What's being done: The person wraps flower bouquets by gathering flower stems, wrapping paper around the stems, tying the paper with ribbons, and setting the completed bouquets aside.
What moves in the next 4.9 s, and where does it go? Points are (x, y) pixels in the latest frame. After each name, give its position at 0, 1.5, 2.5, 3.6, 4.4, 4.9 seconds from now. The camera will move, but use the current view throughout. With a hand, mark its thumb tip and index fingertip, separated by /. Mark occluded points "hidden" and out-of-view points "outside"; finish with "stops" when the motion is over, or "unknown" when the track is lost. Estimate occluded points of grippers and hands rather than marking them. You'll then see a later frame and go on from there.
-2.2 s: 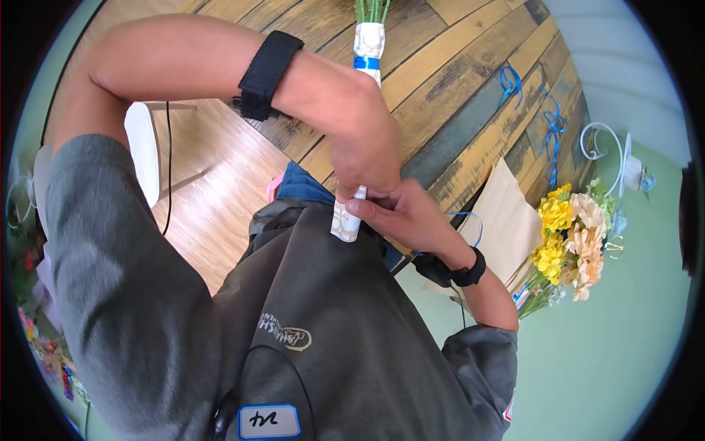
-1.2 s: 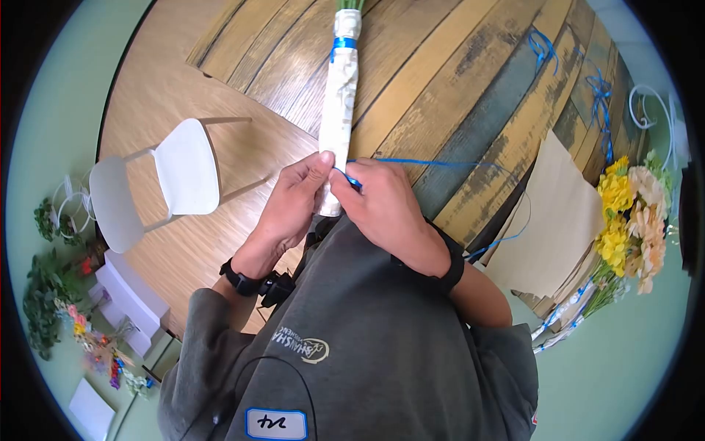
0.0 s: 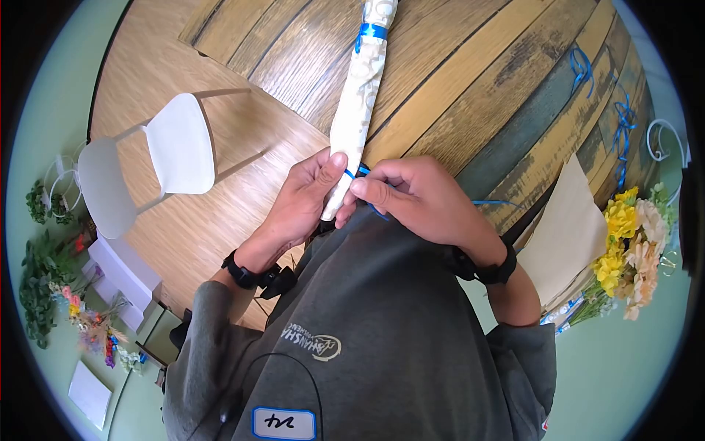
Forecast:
pale blue flower bouquet with paper-wrapped stems: (368, 57) (366, 59) (357, 62) (435, 112) (445, 113) (503, 118)
thin blue ribbon: (357, 172) (368, 169) (362, 169) hidden (321, 180) (300, 172)
left hand: (338, 152)/(355, 175) (344, 156)/(361, 177) (335, 166)/(348, 180) (352, 199)/(354, 190) (364, 208)/(357, 233) (361, 228)/(334, 261)
right hand: (361, 192)/(360, 205) (382, 186)/(393, 189) (389, 170)/(400, 178) (311, 191)/(328, 201) (443, 218)/(424, 205) (313, 191)/(289, 114)

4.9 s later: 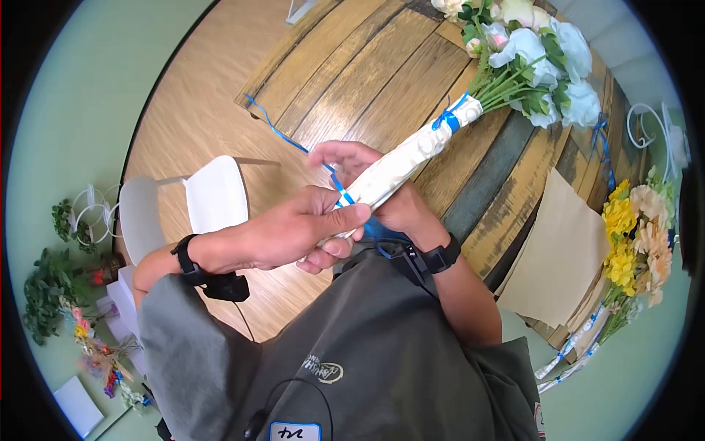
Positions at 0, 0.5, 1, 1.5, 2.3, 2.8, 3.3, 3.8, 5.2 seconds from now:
pale blue flower bouquet with paper-wrapped stems: (444, 126) (448, 121) (442, 127) (453, 132) (500, 133) (459, 157) (468, 139) (464, 137) (451, 125)
thin blue ribbon: (333, 176) (348, 189) (350, 187) (374, 191) (383, 198) (370, 198) (360, 179) (358, 184) (368, 186)
left hand: (371, 205)/(354, 238) (373, 195)/(356, 229) (372, 195)/(360, 212) (379, 204)/(373, 198) (398, 230)/(390, 236) (393, 223)/(385, 237) (389, 210)/(367, 235) (384, 206)/(365, 234) (368, 190)/(354, 189)
right hand: (340, 192)/(326, 147) (365, 198)/(357, 203) (376, 210)/(372, 216) (397, 208)/(389, 218) (345, 48)/(342, 81) (430, 215)/(420, 192) (352, 172)/(351, 119) (365, 179)/(348, 157) (389, 204)/(384, 217)

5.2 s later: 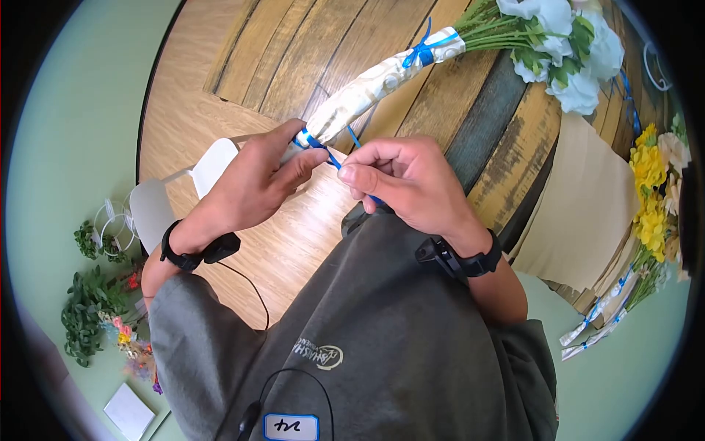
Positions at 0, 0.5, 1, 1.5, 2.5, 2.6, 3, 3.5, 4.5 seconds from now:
pale blue flower bouquet with paper-wrapped stems: (416, 60) (427, 72) (459, 78) (423, 88) (420, 63) (421, 66) (435, 72) (451, 76) (448, 78)
thin blue ribbon: (323, 151) (349, 184) (334, 165) (329, 165) (326, 155) (332, 156) (334, 161) (340, 158) (352, 152)
left hand: (324, 155)/(315, 156) (331, 171)/(328, 161) (365, 190)/(356, 184) (343, 183)/(329, 193) (322, 160)/(314, 164) (323, 163)/(316, 159) (335, 173)/(321, 161) (348, 170)/(343, 155) (368, 156)/(355, 181)
right hand: (345, 170)/(347, 184) (317, 157)/(321, 181) (220, 52)/(239, 78) (355, 148)/(348, 101) (349, 172)/(350, 185) (356, 172)/(359, 183) (360, 183)/(371, 189) (316, 153)/(327, 184) (387, 175)/(388, 199)

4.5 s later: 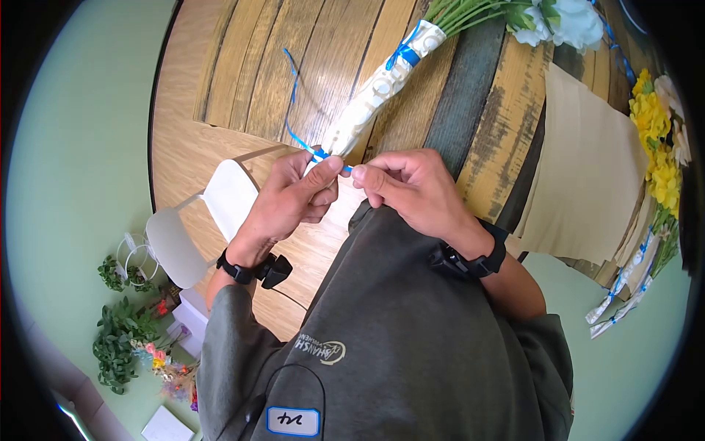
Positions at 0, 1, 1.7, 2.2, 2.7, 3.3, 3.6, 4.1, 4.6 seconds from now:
pale blue flower bouquet with paper-wrapped stems: (403, 62) (405, 56) (363, 44) (387, 52) (426, 61) (410, 68) (406, 70) (406, 48) (435, 66)
thin blue ribbon: (321, 155) (313, 157) (274, 152) (307, 156) (284, 139) (313, 169) (301, 170) (340, 158) (420, 169)
left hand: (337, 157)/(331, 183) (326, 154)/(335, 181) (280, 156)/(287, 186) (301, 160)/(303, 167) (334, 176)/(332, 166) (328, 179)/(332, 190) (316, 182)/(325, 198) (319, 146)/(337, 175) (404, 164)/(417, 183)
right hand: (356, 172)/(366, 195) (378, 137)/(371, 127) (309, 146)/(306, 147) (339, 186)/(346, 201) (280, 107)/(273, 138) (339, 134)/(320, 75) (284, 148)/(251, 112) (369, 167)/(366, 165) (436, 178)/(429, 172)

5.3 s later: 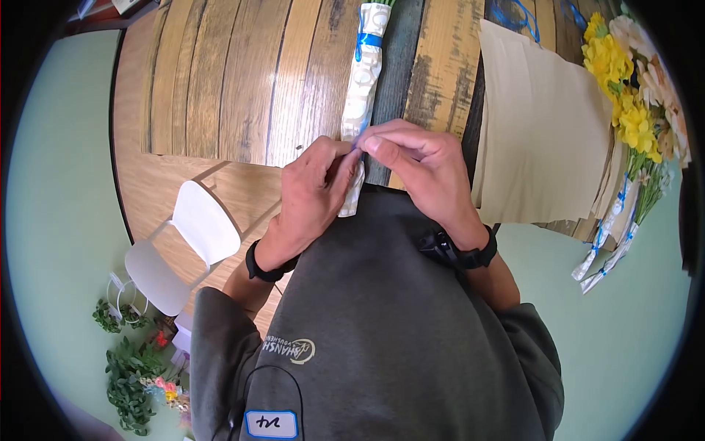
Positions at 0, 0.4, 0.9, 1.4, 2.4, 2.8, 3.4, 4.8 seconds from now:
thin blue ribbon: (357, 143) (364, 153) (364, 153) (357, 152) (364, 154) (361, 152) (360, 156) (365, 159)
left hand: (358, 157)/(350, 150) (352, 155)/(353, 152) (358, 159)/(357, 152) (329, 163)/(335, 139) (354, 159)/(352, 158) (352, 154)/(350, 162) (350, 159)/(342, 164) (349, 160)/(344, 163)
right hand: (372, 145)/(366, 144) (371, 147)/(366, 140) (363, 168)/(361, 143) (365, 164)/(367, 155) (367, 155)/(372, 147) (367, 161)/(371, 146) (364, 173)/(373, 161) (384, 174)/(390, 180)

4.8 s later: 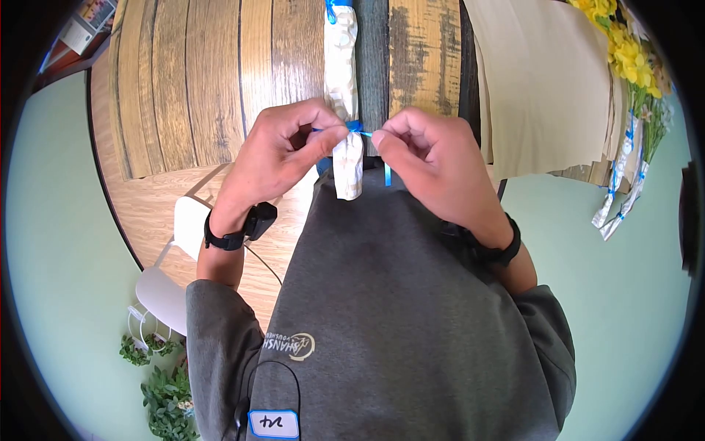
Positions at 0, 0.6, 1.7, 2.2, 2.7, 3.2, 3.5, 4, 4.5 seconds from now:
pale blue flower bouquet with paper-wrapped stems: (340, 26) (340, 26) (330, 19) (328, 21) (326, 30) (324, 41) (324, 42) (323, 47) (322, 51)
thin blue ribbon: (354, 128) (345, 123) (326, 121) (352, 125) (340, 128) (321, 120) (323, 120) (348, 109) (343, 108)
left hand: (336, 133)/(332, 138) (309, 128)/(307, 124) (326, 146)/(322, 148) (311, 124)/(339, 96) (312, 119)/(322, 112) (310, 125)/(312, 118) (314, 131)/(317, 111) (325, 128)/(328, 113) (324, 126)/(324, 115)
right hand: (380, 141)/(387, 147) (393, 136)/(406, 144) (343, 136)/(336, 116) (336, 135)/(332, 123) (334, 135)/(327, 122) (336, 125)/(332, 113) (338, 119)/(331, 112) stops

